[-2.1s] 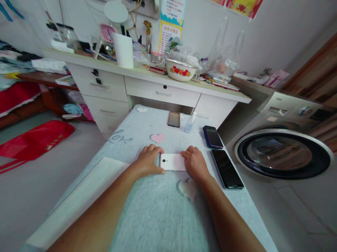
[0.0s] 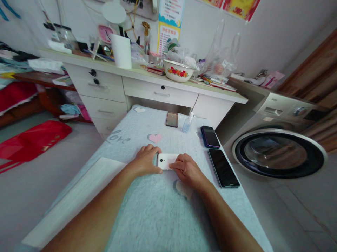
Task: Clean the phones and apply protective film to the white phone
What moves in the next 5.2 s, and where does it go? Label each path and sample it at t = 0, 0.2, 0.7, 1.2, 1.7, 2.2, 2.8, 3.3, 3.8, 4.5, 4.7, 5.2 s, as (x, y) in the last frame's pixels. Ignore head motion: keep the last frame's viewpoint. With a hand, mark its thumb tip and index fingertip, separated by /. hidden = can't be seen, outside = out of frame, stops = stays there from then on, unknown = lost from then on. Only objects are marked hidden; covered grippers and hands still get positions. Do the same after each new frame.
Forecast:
right hand: (174, 168)/(169, 168) (179, 166)/(174, 166) (178, 162)/(175, 164) (166, 171)/(160, 172) (174, 161)/(170, 162) (166, 163)/(163, 163) (185, 156)/(185, 160) (169, 165)/(167, 167) (185, 156)/(185, 160) (166, 163)/(164, 162) (170, 160)/(167, 160) (178, 157)/(176, 159)

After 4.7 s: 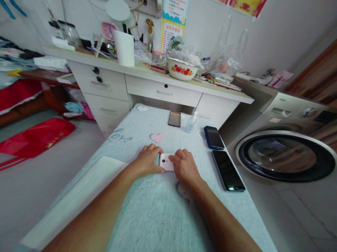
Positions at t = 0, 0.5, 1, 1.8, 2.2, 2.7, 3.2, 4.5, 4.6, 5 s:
left hand: (163, 172)/(163, 155) (162, 171)/(163, 156) (163, 171)/(163, 156) (162, 167)/(166, 156) (164, 166)/(166, 156) (162, 165)/(165, 156) (163, 162)/(164, 161) stops
right hand: (173, 161)/(170, 161) (181, 158)/(179, 160) (171, 160)/(167, 158) (193, 154)/(191, 155) (185, 157)/(183, 158) (185, 158)/(183, 159) (178, 161)/(177, 162) (169, 163)/(166, 162) (166, 163)/(162, 160) (172, 162)/(170, 162)

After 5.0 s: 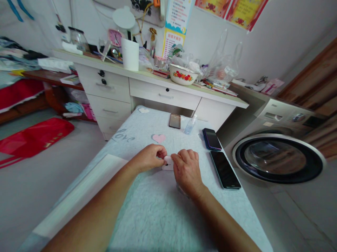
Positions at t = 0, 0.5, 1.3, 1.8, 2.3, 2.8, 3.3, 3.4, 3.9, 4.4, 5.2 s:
right hand: (173, 160)/(171, 160) (192, 161)/(189, 159) (179, 163)/(176, 162) (171, 163)/(167, 162) (195, 162)/(191, 160) (201, 162)/(196, 161) (198, 167)/(195, 172) (198, 167)/(195, 171) (201, 161)/(197, 158) stops

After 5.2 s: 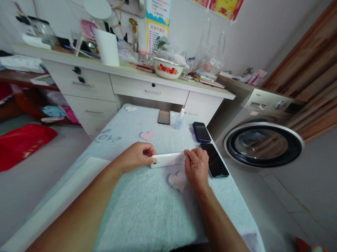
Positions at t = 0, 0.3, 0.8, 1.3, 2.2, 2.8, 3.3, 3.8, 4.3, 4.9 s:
right hand: (188, 155)/(184, 153) (183, 157)/(178, 155) (189, 156)/(184, 153) (190, 156)/(185, 154) (188, 157)/(183, 155) (189, 155)/(185, 153) (176, 158)/(171, 157) (157, 160)/(154, 161) (182, 154)/(178, 152) (188, 154)/(185, 153)

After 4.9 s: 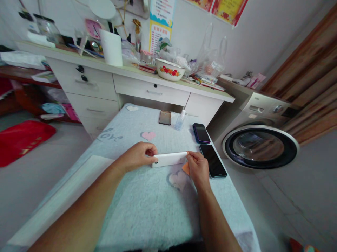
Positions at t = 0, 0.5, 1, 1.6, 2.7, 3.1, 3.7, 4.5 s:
left hand: (157, 160)/(155, 160) (157, 160)/(155, 159) (157, 159)/(154, 158) (156, 156)/(153, 155) (154, 153)/(153, 154) (154, 155)/(153, 154) (153, 168)/(154, 154) (153, 168)/(154, 155)
right hand: (189, 155)/(185, 153) (188, 158)/(183, 159) (187, 155)/(183, 152) (186, 158)/(182, 158) (178, 157)/(174, 157) (181, 155)/(178, 154) (177, 156)/(173, 155) (175, 153)/(171, 154)

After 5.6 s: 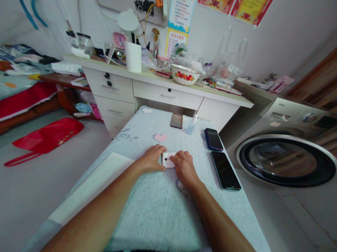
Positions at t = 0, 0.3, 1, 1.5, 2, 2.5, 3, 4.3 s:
left hand: (164, 169)/(167, 154) (164, 169)/(168, 149) (164, 168)/(166, 144) (164, 169)/(166, 144) (164, 168)/(166, 144) (164, 168)/(166, 144) (164, 168)/(167, 144) (156, 161)/(167, 154)
right hand: (174, 161)/(169, 160) (172, 160)/(167, 159) (167, 157)/(161, 157) (165, 157)/(162, 156) (166, 157)/(161, 155) (166, 157)/(162, 156) (166, 160)/(161, 162) (171, 165)/(163, 168)

